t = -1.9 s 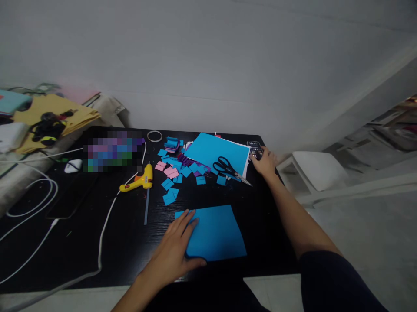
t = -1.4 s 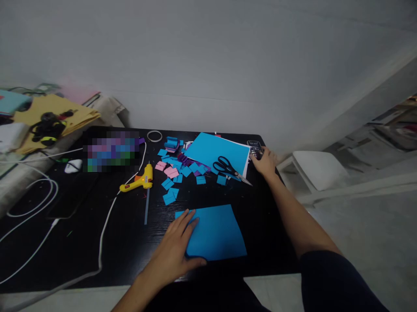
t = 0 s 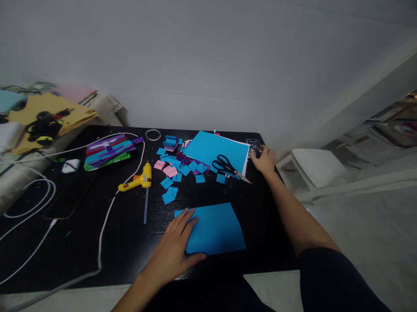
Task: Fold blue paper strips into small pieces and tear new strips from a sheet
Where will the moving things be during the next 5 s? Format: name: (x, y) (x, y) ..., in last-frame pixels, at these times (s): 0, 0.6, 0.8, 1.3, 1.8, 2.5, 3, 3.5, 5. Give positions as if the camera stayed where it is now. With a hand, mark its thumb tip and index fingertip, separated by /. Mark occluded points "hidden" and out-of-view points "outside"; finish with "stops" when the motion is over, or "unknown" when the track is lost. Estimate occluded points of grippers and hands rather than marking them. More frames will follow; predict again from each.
blue paper sheet: (212, 228) (212, 228) (212, 228) (211, 227) (211, 227) (211, 227) (209, 238) (205, 241) (198, 237)
left hand: (202, 254)/(199, 218) (201, 254)/(199, 217) (202, 254)/(200, 217) (202, 252)/(199, 217) (202, 251)/(200, 218) (201, 249)/(199, 218) (199, 246)/(198, 220) (196, 239)/(198, 223) (177, 221)/(180, 211)
right hand: (250, 153)/(261, 146) (250, 153)/(261, 146) (250, 153)/(261, 146) (256, 150)/(264, 146) (236, 184)/(235, 185) (231, 201)/(226, 197) (236, 217)/(227, 203) (215, 287)/(200, 235) (223, 200)/(226, 181)

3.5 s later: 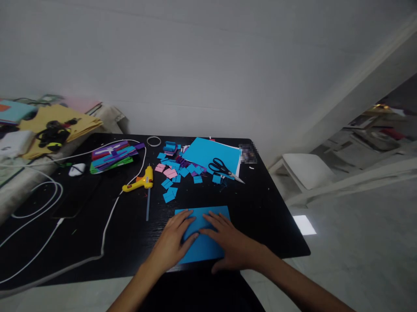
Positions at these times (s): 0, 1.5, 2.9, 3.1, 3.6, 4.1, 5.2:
blue paper sheet: (203, 236) (197, 227) (196, 215) (199, 227) (201, 235) (198, 223) (202, 225)
left hand: (195, 233)/(197, 219) (178, 215)/(179, 208) (168, 216)/(172, 213) (171, 220)/(176, 218) (186, 226)/(184, 237) (166, 223)/(176, 239) (179, 191)/(176, 185)
right hand: (213, 277)/(198, 231) (218, 193)/(220, 178) (224, 199)/(223, 198) (221, 204)/(220, 204) (212, 207)/(214, 207) (222, 195)/(224, 192) (224, 188)/(220, 183)

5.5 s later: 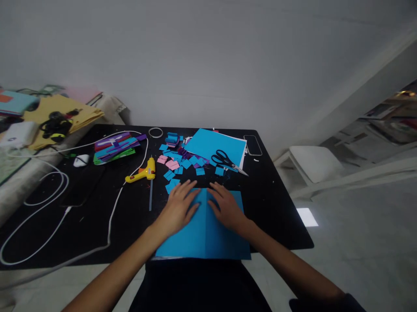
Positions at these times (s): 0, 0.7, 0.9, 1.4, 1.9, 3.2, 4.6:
blue paper sheet: (205, 225) (204, 224) (204, 224) (204, 224) (204, 226) (202, 226) (201, 217)
left hand: (197, 202)/(201, 189) (200, 213)/(201, 192) (200, 212)/(200, 192) (199, 211)/(203, 193) (201, 208)/(206, 190) (197, 210)/(202, 191) (194, 222)/(192, 200)
right hand: (210, 200)/(205, 189) (209, 206)/(206, 190) (209, 205)/(206, 190) (212, 203)/(204, 189) (211, 205)/(204, 189) (211, 204)/(204, 189) (211, 212)/(210, 194)

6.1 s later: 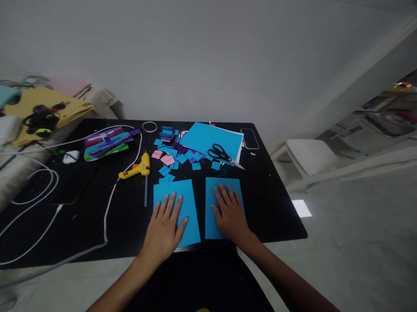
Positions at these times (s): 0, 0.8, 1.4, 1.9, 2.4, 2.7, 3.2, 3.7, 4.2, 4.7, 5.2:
blue paper sheet: (179, 213) (178, 215) (174, 176) (190, 135) (185, 159) (186, 155) (182, 156) (180, 159) (179, 161) (176, 166) (173, 173)
blue paper half sheet: (223, 208) (232, 205) (229, 196) stops
left hand: (186, 218)/(183, 196) (185, 218)/(183, 201) (161, 159)/(166, 163) (169, 115)/(177, 117) (195, 143)/(206, 133) (203, 148)/(200, 138) (201, 151)/(194, 134) (195, 138)/(189, 137) (195, 142)/(188, 138) (192, 138)/(186, 141) (191, 140)/(188, 144)
right hand: (214, 205)/(214, 187) (224, 203)/(221, 189) (209, 154)/(201, 149) (205, 126)/(203, 119) (204, 130)/(203, 126) (209, 125)/(203, 122) (198, 136)/(203, 132) (198, 138)/(199, 131) (197, 139)/(197, 132) (195, 142)/(194, 134) (195, 142)/(194, 135)

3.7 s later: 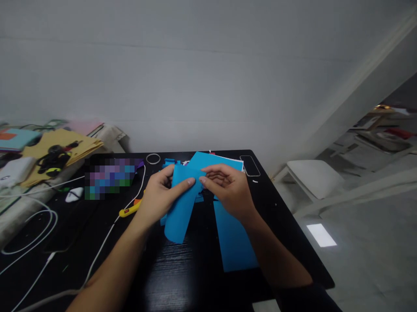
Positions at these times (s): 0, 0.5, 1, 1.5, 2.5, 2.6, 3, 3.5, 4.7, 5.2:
blue paper sheet: (182, 201) (182, 203) (179, 210) (176, 219) (177, 225) (177, 225) (179, 221) (186, 218) (191, 214) (205, 192)
left hand: (197, 179)/(191, 176) (197, 183)/(190, 177) (194, 180)/(188, 180) (193, 182)/(190, 183) (195, 191)/(187, 192) (195, 191)/(187, 192) (194, 185)/(189, 188) (189, 176)/(187, 182) (189, 172)/(186, 182) (201, 197)/(186, 201)
right hand: (200, 179)/(201, 172) (199, 181)/(199, 173) (197, 184)/(196, 175) (197, 187)/(196, 178) (197, 195)/(199, 187) (197, 195)/(199, 187) (200, 185)/(197, 177) (198, 182)/(200, 184) (205, 172)/(207, 175) (229, 157)/(228, 160)

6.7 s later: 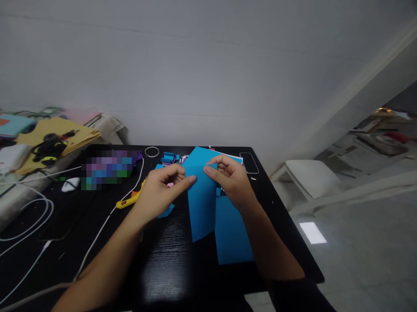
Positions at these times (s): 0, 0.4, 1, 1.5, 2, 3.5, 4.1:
blue paper sheet: (202, 199) (206, 202) (207, 201) (209, 211) stops
left hand: (196, 178)/(187, 184) (198, 180)/(190, 187) (199, 181)/(196, 184) (190, 181)/(192, 174) (193, 186)/(193, 180) (192, 189)/(194, 184) (191, 189)/(193, 184)
right hand: (203, 167)/(208, 168) (197, 173)/(203, 168) (197, 173)/(202, 169) (193, 179)/(200, 171) (193, 184)/(198, 175) (191, 186)/(198, 177) (191, 188)/(198, 176)

